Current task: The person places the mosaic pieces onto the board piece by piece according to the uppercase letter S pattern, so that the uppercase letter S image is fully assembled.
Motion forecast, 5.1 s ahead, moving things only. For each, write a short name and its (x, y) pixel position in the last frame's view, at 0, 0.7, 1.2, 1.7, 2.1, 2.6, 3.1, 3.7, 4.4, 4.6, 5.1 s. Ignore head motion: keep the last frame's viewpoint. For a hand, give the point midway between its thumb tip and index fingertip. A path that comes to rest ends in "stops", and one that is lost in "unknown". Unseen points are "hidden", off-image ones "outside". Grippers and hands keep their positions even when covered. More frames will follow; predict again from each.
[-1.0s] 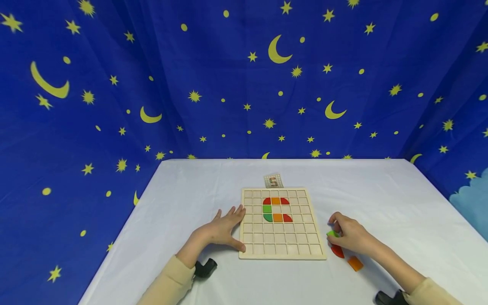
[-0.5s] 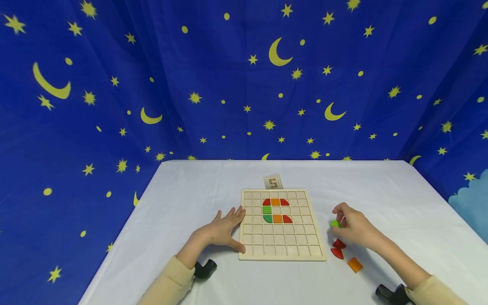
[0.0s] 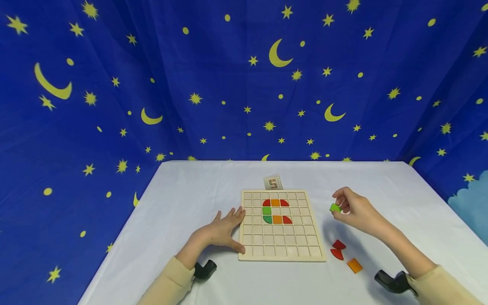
light green square mosaic piece: (335, 208) (295, 209) (289, 215) (288, 226) stops
right hand: (332, 206) (291, 208) (285, 214) (284, 226) (284, 227) (284, 228) (290, 219) (327, 220) (335, 240) stops

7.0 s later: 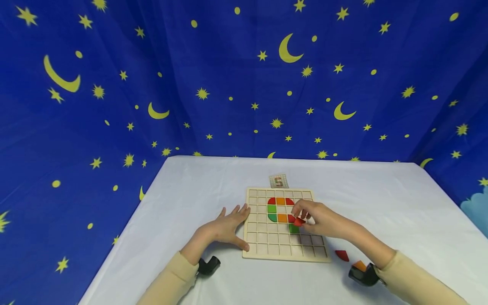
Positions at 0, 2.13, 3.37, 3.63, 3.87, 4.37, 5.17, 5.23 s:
red quarter-circle mosaic piece: (299, 222) (295, 238) stops
right hand: (296, 222) (289, 238) (329, 227) (346, 232) (355, 237) (356, 253) (352, 265) (351, 265)

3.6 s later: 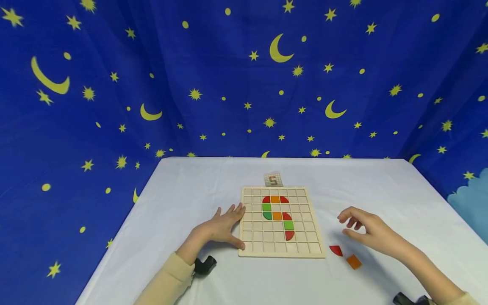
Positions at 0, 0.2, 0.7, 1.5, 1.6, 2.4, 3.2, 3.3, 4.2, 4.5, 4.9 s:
orange square mosaic piece: (354, 262) (354, 262) (354, 262) (353, 262) (353, 262) (357, 226) (323, 216) (317, 215) (282, 217) (280, 218) (281, 223)
right hand: (339, 227) (347, 232) (349, 247) (345, 260) (345, 260) (352, 223) (318, 214) (312, 213) (277, 214) (276, 216) (277, 220)

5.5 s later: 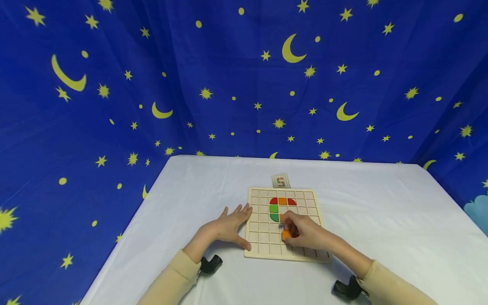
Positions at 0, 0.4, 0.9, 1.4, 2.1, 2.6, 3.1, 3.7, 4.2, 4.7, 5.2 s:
red quarter-circle mosaic piece: (345, 256) (345, 256) (345, 256) (345, 256) (345, 256) (345, 255) (343, 252) (332, 221) (289, 220) (274, 231) (275, 235)
right hand: (280, 232) (279, 233) (281, 232) (298, 217) (336, 228) (338, 251) (338, 248) (327, 217) (285, 218) (269, 229) (269, 230)

